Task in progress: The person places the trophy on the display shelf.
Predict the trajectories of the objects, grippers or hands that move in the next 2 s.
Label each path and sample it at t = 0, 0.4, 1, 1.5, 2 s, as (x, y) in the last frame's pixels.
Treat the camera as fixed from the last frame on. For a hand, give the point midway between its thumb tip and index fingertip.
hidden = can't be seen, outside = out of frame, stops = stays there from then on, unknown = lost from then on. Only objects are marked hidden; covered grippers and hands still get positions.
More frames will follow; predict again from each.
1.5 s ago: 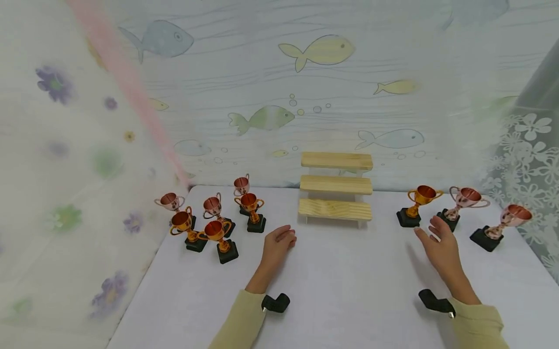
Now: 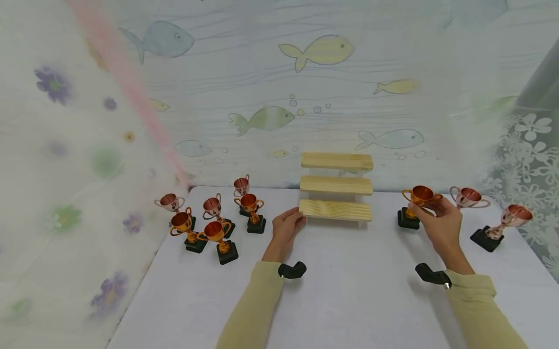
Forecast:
gold trophy with black base: (416, 207) (403, 200) (367, 177) (340, 146) (325, 133)
right hand: (413, 200) (401, 192) (365, 170) (337, 140) (324, 128)

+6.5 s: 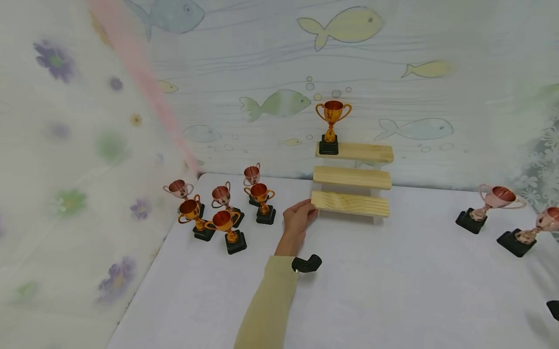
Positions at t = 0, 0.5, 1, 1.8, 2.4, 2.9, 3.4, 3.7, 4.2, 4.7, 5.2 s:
rose-pink trophy with black base: (535, 231) (535, 231) (533, 230) (534, 236) (519, 238) (502, 241) (442, 218) (418, 209) (404, 166) (373, 134) (364, 133)

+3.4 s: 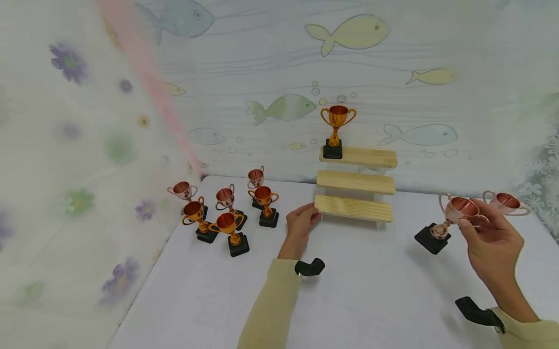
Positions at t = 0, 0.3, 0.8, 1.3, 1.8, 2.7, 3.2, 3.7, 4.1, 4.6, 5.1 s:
rose-pink trophy with black base: (447, 223) (423, 213) (409, 171) (378, 138) (369, 138) (364, 135) stops
right hand: (463, 210) (436, 197) (415, 153) (382, 122) (372, 119) (367, 116) (368, 121) (377, 132) (413, 141) (500, 165) (518, 196)

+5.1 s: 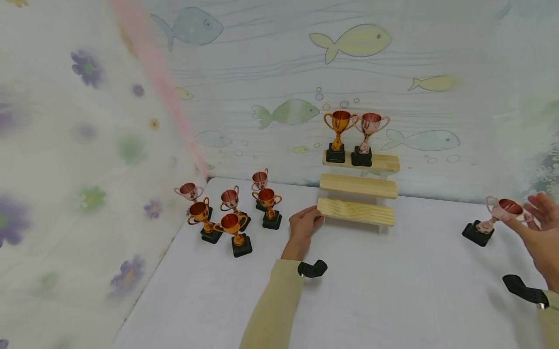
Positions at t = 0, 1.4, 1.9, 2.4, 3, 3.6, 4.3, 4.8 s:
rose-pink trophy with black base: (493, 220) (495, 222) (498, 210) (486, 186) (436, 157) (402, 146) (393, 143) (392, 142)
right hand: (521, 201) (503, 208) (507, 196) (494, 173) (443, 144) (406, 132) (395, 127) (393, 127)

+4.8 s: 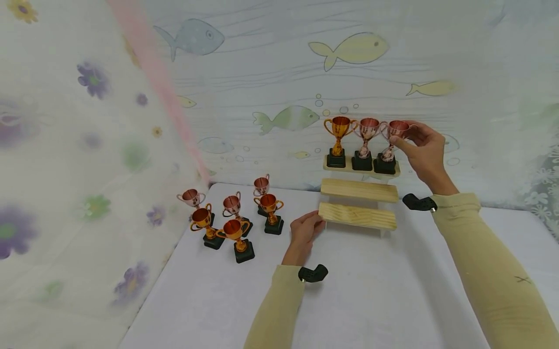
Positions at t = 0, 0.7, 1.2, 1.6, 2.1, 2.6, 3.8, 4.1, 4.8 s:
left hand: (318, 214) (318, 214) (318, 214) (319, 214) (316, 219) (297, 251) (225, 247) (226, 237) (232, 231)
right hand: (392, 131) (395, 131) (394, 131) (397, 138) (430, 164) (418, 205) (392, 225) stops

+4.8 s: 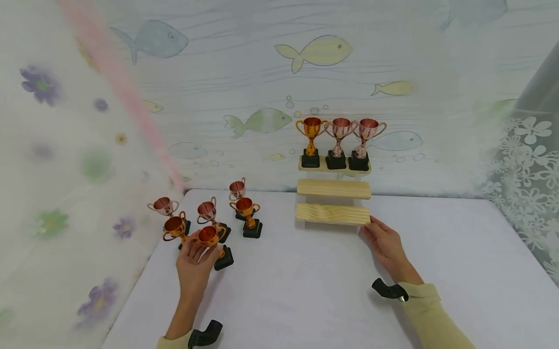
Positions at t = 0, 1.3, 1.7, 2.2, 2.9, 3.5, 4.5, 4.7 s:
gold trophy with black base: (216, 247) (224, 248) (244, 246) (288, 228) (342, 191) (353, 175) (362, 169) (363, 169)
left hand: (208, 238) (219, 236) (244, 234) (287, 218) (345, 184) (355, 161) (365, 152) (367, 152)

